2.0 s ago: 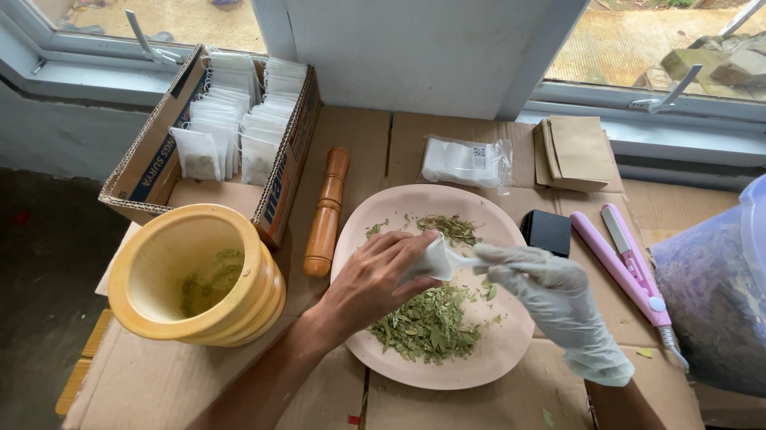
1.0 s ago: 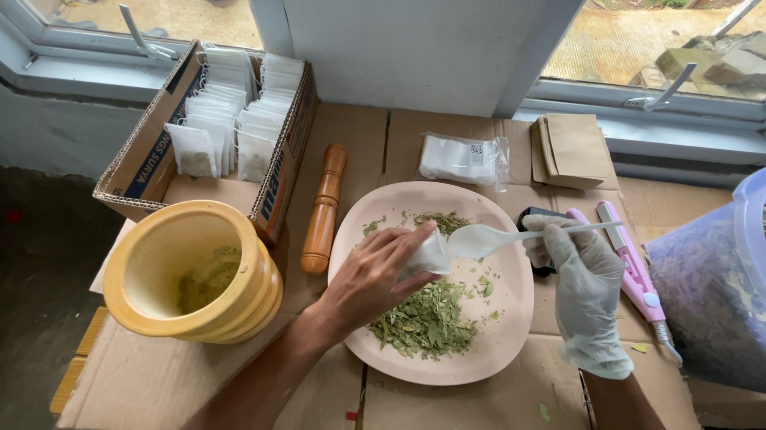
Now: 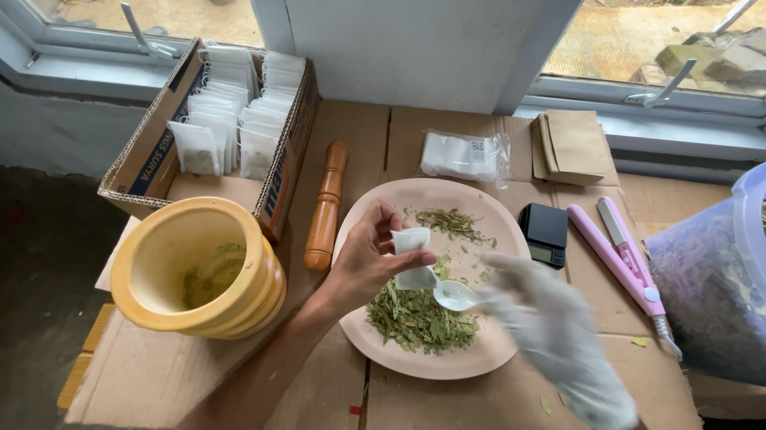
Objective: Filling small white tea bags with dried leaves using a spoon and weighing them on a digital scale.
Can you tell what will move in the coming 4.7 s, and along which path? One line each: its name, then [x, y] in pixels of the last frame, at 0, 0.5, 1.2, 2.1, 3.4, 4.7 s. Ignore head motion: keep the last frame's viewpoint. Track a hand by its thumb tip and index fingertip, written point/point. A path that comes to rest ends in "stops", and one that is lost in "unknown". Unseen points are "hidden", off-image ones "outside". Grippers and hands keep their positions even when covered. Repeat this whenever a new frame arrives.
small white tea bag: [413, 258] [425, 259] [439, 261] [447, 259] [436, 254] [439, 259]
left hand: [431, 257]/[397, 234] [431, 256]/[429, 246] [430, 252]/[428, 235] [435, 258]/[432, 246] stops
right hand: [478, 294]/[483, 259] [436, 259]/[440, 242] [418, 283]/[417, 269] [420, 286]/[424, 263] [517, 219]/[541, 201] [536, 253]/[525, 247]

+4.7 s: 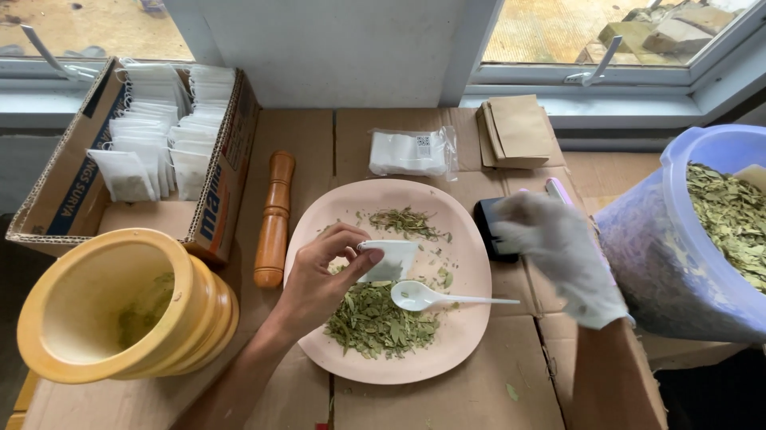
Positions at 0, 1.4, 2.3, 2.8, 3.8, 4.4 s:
small white tea bag: [387, 260] [389, 266] [405, 260] [398, 251] [403, 257] [395, 291]
right hand: [482, 243]/[474, 238] [361, 292]/[374, 275] [370, 297]/[383, 285] [380, 279]/[389, 269] [398, 275]/[393, 273] [392, 260]/[397, 255]

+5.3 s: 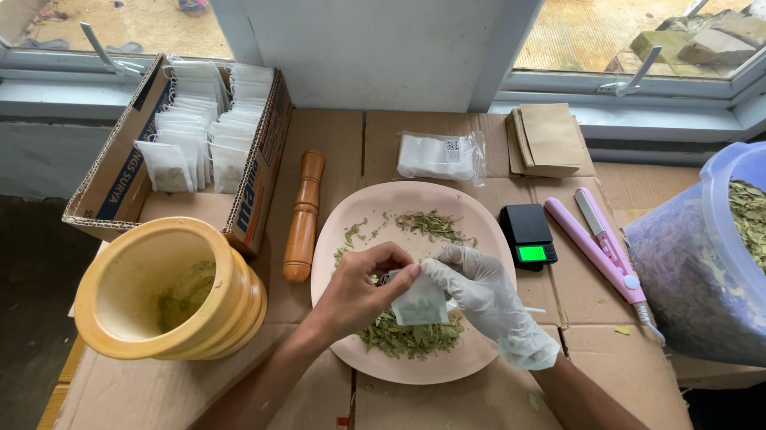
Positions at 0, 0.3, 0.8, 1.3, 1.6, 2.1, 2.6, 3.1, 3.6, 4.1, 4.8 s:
small white tea bag: [419, 296] [420, 289] [429, 274] [541, 214] [547, 214] [546, 213] [541, 214] [338, 158] [191, 149] [148, 160] [165, 171]
left hand: [416, 271]/[416, 273] [412, 266]/[412, 270] [412, 260]/[418, 261] [511, 208]/[521, 190] [521, 198]/[535, 186] [515, 197]/[524, 186] [497, 206]/[504, 187] [332, 161]/[335, 165] [201, 169]/[191, 100] [147, 180]/[145, 135] [158, 192]/[141, 97]
right hand: [417, 263]/[418, 269] [426, 261]/[428, 271] [419, 265]/[421, 245] [545, 192]/[550, 189] [564, 194]/[570, 183] [561, 194]/[569, 182] [550, 191]/[557, 178] [341, 177]/[337, 129] [194, 144]/[200, 139] [145, 156]/[154, 154] [159, 151]/[150, 133]

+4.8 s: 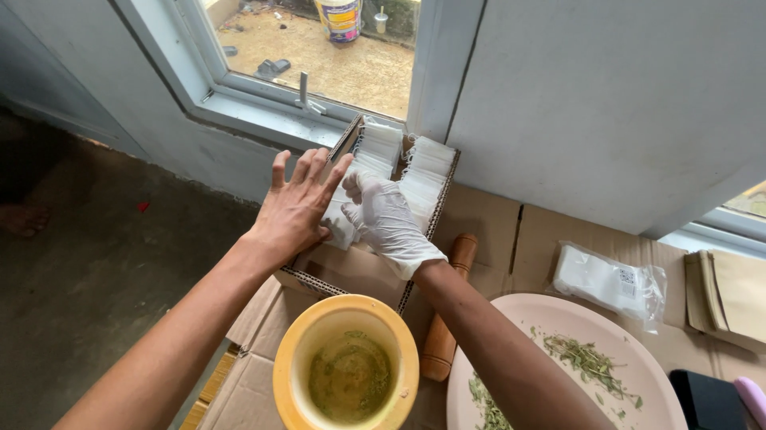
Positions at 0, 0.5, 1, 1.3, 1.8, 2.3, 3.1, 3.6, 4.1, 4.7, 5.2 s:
small white tea bag: hidden hidden hidden hidden [637, 292] [671, 355] outside [619, 421] outside outside outside
left hand: [323, 238]/[346, 158] [379, 229]/[399, 166] [620, 321]/[634, 277] [639, 311]/[651, 278] [633, 310]/[656, 275] [696, 360]/[682, 308] outside/[644, 396] outside outside outside/[646, 426] outside/[637, 413]
right hand: [343, 208]/[342, 190] [433, 244]/[434, 230] [675, 329]/[676, 319] [649, 300]/[652, 291] [648, 297]/[652, 291] [704, 364]/[696, 344] [631, 422]/[617, 424] [645, 418]/[618, 414] [624, 419]/outside [629, 429]/outside outside/[637, 425]

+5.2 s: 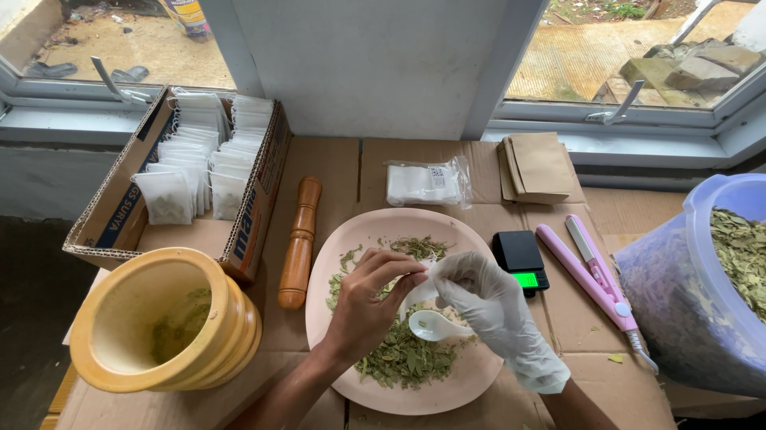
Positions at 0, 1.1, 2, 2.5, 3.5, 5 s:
small white tea bag: [421, 287] [428, 295] [429, 289] [431, 293] [417, 304] [404, 270]
left hand: [421, 281]/[426, 265] [432, 293]/[438, 279] [417, 277]/[423, 264] [419, 277]/[424, 275] [423, 289]/[429, 284] [420, 293]/[396, 279]
right hand: [436, 285]/[438, 277] [417, 317]/[412, 301] [415, 317]/[414, 297] [418, 305]/[412, 277] [414, 310]/[412, 287] [495, 333]/[499, 337]

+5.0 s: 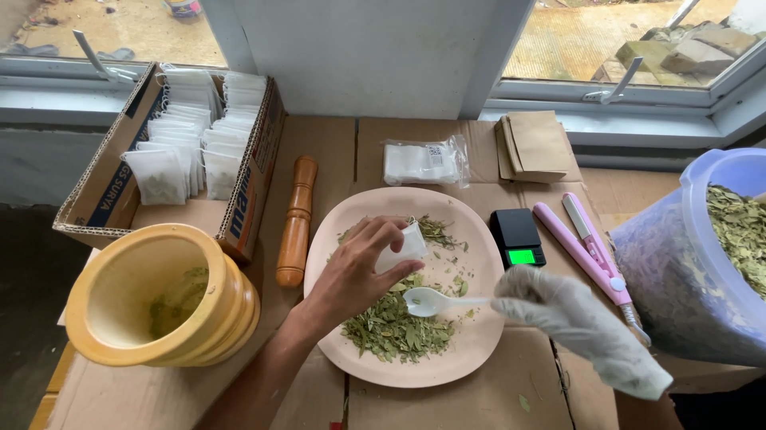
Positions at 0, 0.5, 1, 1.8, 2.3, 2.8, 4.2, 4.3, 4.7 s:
white plastic spoon: [455, 302] [444, 264] [440, 262] [454, 241] [444, 258] [471, 264] [444, 248] [439, 254] [450, 247]
small white tea bag: [403, 246] [390, 237] [386, 249] [405, 257] [404, 260] [394, 253] [401, 259] stops
left hand: [420, 269]/[396, 256] [410, 256]/[403, 200] [403, 269]/[408, 223] [418, 280]/[413, 230] [417, 281]/[414, 225] [409, 271]/[408, 219] [412, 284]/[409, 227] [411, 283]/[409, 227] [411, 288]/[414, 232]
right hand: [493, 307]/[498, 312] [461, 224]/[457, 229] [466, 229]/[458, 241] [489, 216]/[478, 224] [455, 269]/[451, 258] [503, 214]/[491, 227] [477, 230]/[466, 232] [453, 247]/[448, 240] [488, 228]/[481, 229]

